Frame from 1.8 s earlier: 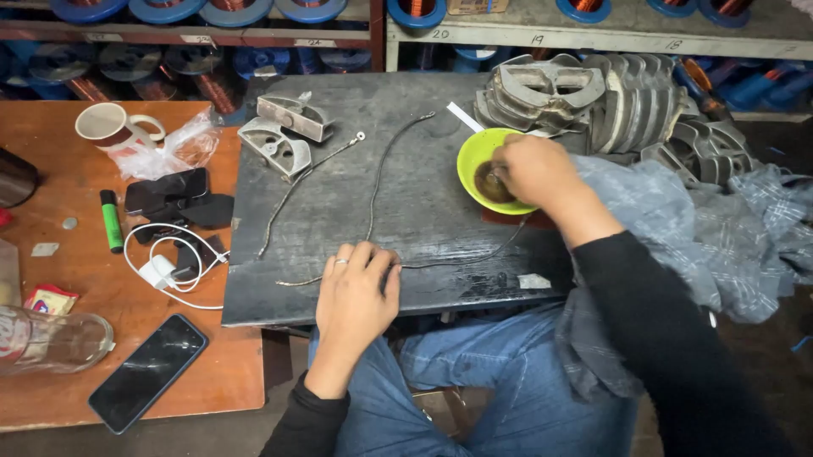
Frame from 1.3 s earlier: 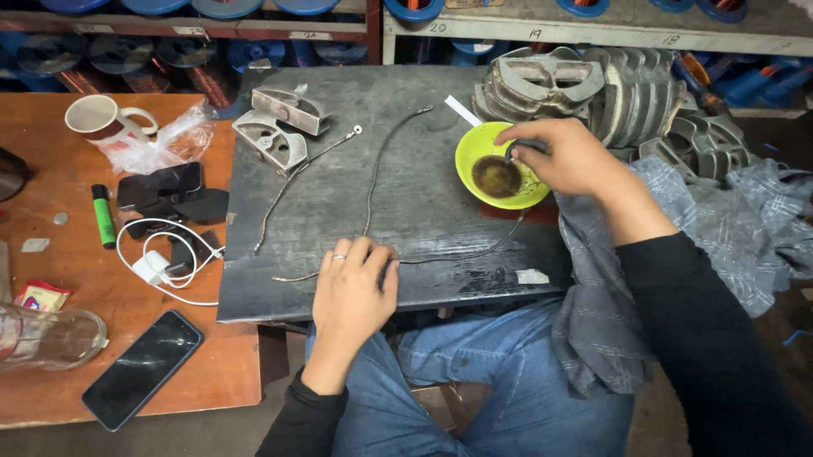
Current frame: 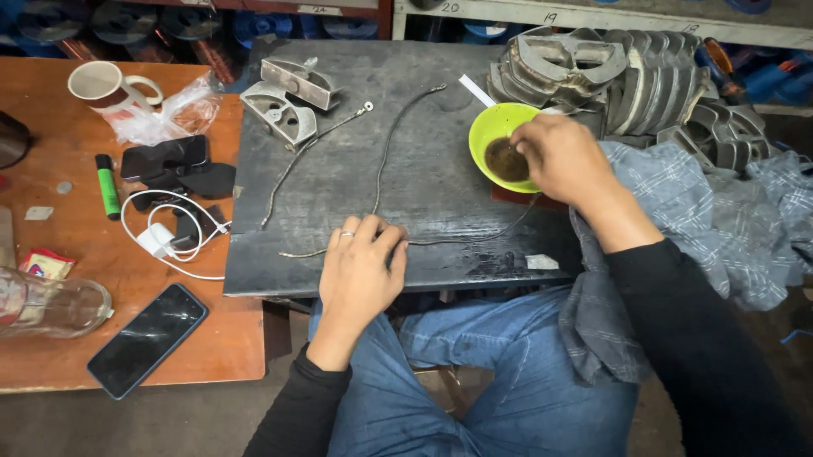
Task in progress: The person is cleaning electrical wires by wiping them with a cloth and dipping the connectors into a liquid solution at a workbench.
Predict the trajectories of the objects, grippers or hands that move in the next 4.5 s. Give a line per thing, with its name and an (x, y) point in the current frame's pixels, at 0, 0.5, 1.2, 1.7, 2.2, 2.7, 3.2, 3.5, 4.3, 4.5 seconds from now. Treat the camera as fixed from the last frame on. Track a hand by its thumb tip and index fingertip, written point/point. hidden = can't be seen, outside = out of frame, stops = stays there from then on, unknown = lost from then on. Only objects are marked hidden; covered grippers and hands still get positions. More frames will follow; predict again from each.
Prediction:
grey plaid cloth: (699, 216) (697, 218) (638, 236) (638, 232) (643, 228) (641, 230) (641, 231) (640, 230) (649, 230) (650, 228)
braided wire with ring terminal: (434, 241) (432, 247) (410, 250) (415, 251) (418, 250) stops
left hand: (404, 246)/(402, 240) (402, 250)/(405, 240) (387, 254)/(391, 250) (389, 252)/(395, 248) (392, 251)/(394, 248) stops
right hand: (522, 146)/(518, 145) (519, 140)/(521, 126) (429, 248)/(428, 247) (447, 247)/(444, 247) (459, 246)/(457, 246) (444, 247)/(443, 248) (430, 247)/(430, 249) (430, 246)/(432, 251) (451, 244)/(455, 247) (445, 243)/(449, 247)

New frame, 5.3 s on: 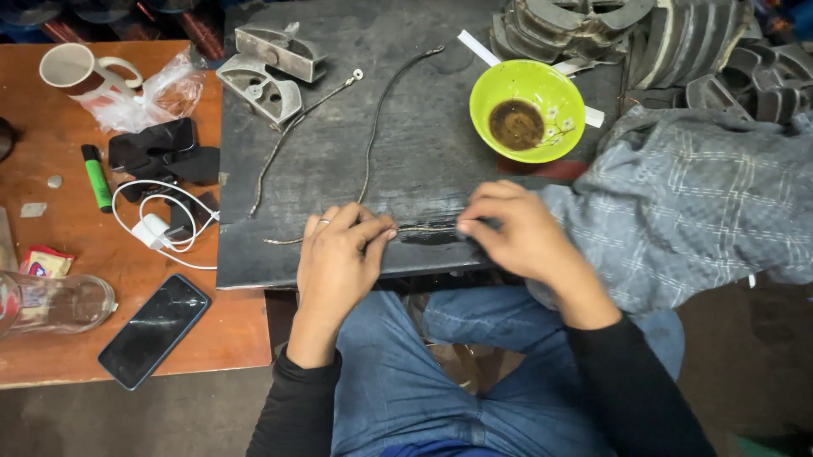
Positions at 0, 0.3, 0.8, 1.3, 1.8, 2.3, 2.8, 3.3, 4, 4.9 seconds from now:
right hand: (461, 225)/(465, 227) (437, 225)/(438, 234) (444, 224)/(445, 230) (444, 226)/(445, 234) (457, 228)/(457, 232) (449, 226)/(450, 232) (457, 227)/(459, 233) (474, 228)/(477, 233) (473, 238)/(473, 238) (493, 236)/(492, 239)

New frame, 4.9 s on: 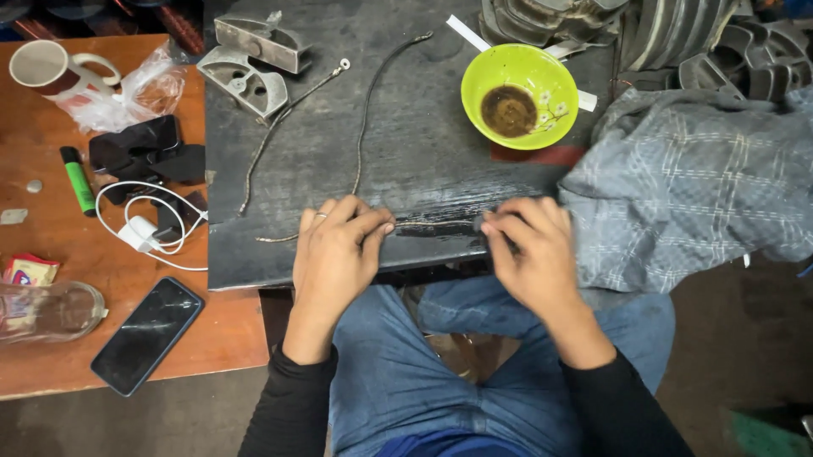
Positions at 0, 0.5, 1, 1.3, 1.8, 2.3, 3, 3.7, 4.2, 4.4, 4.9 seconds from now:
grey plaid cloth: (686, 184) (679, 184) (659, 188) (674, 183) (682, 182) (684, 182) (690, 183) (687, 182) (690, 179) (698, 180) (689, 179)
left hand: (392, 230)/(393, 226) (392, 228)/(392, 226) (389, 228)/(393, 227) (391, 229)/(393, 227) (392, 230)/(392, 226) (391, 227)/(391, 223) (393, 227)/(391, 223) (392, 230)/(393, 226) (391, 231)/(391, 226) (392, 231)/(393, 228) (408, 230)/(412, 222)
right hand: (486, 227)/(486, 230) (465, 228)/(463, 229) (422, 230)/(424, 235) (468, 230)/(470, 232) (491, 228)/(490, 230) (462, 233)/(463, 235) (494, 230)/(494, 235) (492, 230)/(494, 235) (503, 230)/(504, 235) (520, 230)/(521, 233) (476, 232)/(476, 237)

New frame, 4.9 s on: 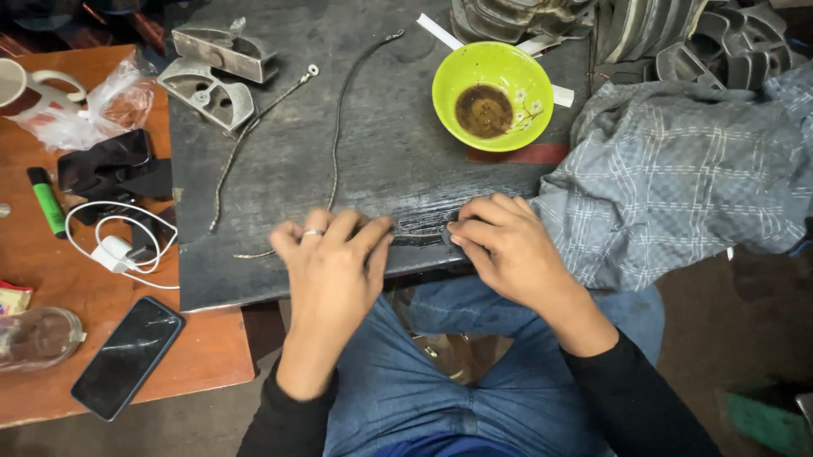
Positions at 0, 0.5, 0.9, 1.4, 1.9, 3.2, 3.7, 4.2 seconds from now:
braided wire with ring terminal: (406, 235) (432, 237) (437, 236) stops
left hand: (384, 240)/(388, 231) (418, 241)/(418, 235) (406, 248)/(425, 246) (406, 246)/(426, 246) (407, 246)/(425, 249) (408, 245)/(428, 246) stops
right hand: (456, 237)/(455, 243) (456, 237)/(463, 244) (479, 240)/(481, 246) (486, 236)/(486, 239) (492, 231)/(494, 236) (460, 237)/(465, 243) (436, 275)/(445, 236) (432, 290)/(451, 231)

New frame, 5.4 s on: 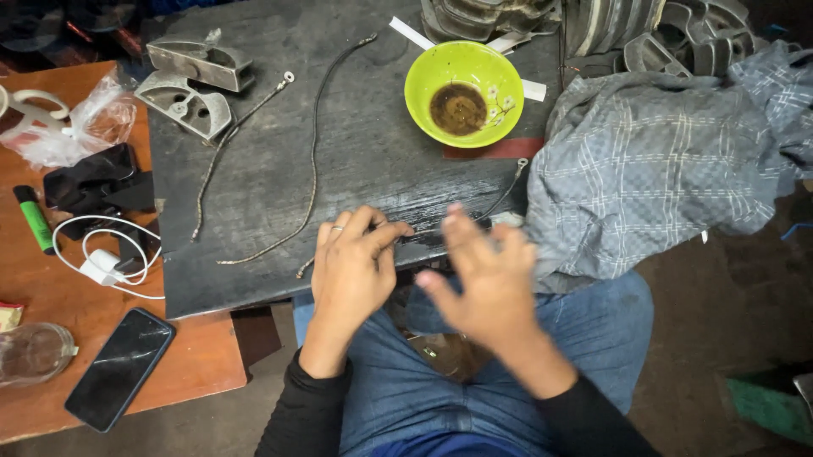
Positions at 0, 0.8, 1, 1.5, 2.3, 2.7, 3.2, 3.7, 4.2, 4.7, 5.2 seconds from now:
braided wire with ring terminal: (419, 234) (422, 232) (421, 233) (422, 232) (421, 232) (422, 230) (421, 231) (422, 231) (421, 231) (425, 227) (404, 253)
left hand: (390, 241)/(411, 238) (390, 242)/(411, 239) (390, 242)/(410, 240) (391, 244)/(412, 238) (395, 242)/(410, 236) (395, 242)/(410, 237) (395, 243)/(411, 236) (395, 245)/(410, 238) (398, 243)/(411, 236) (423, 241)/(418, 236) (393, 259)/(395, 252)
right hand: (422, 278)/(443, 222) (455, 267)/(478, 215) (410, 287)/(432, 225) (419, 282)/(436, 227) (449, 251)/(458, 222) (485, 220)/(481, 221) (466, 229)/(456, 234) (452, 237)/(445, 236) (445, 239)/(437, 240) (446, 238)/(438, 238) (506, 222)/(497, 220)

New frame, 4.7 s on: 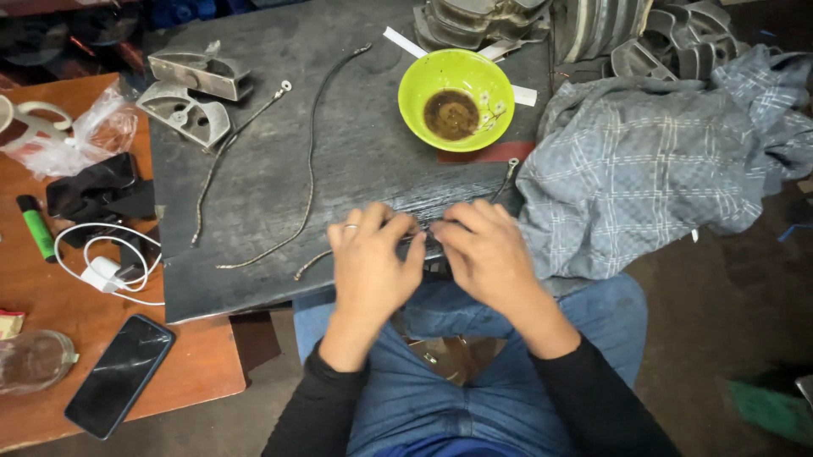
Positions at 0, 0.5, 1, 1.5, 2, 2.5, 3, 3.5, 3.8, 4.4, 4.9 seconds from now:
grey plaid cloth: (639, 166) (638, 164) (621, 154) (625, 159) (630, 161) (643, 165) (647, 163) (645, 161) (646, 160) (640, 162) (612, 168)
braided wire with ring terminal: (422, 230) (401, 255) (404, 254) (406, 259) (405, 258) (399, 249) stops
left hand: (419, 243)/(415, 238) (391, 261)/(392, 255) (402, 256)/(402, 253) (402, 258)/(403, 252) (403, 257)/(403, 252) (402, 253)/(399, 252) stops
right hand: (442, 240)/(434, 240) (500, 223)/(491, 221) (460, 245)/(448, 246) (483, 231)/(474, 229) (475, 235)/(468, 232) (493, 142)/(485, 147) (464, 119)/(465, 121) (475, 109)/(469, 109) (481, 97)/(469, 92) (473, 111)/(460, 113) (456, 224)/(451, 224)

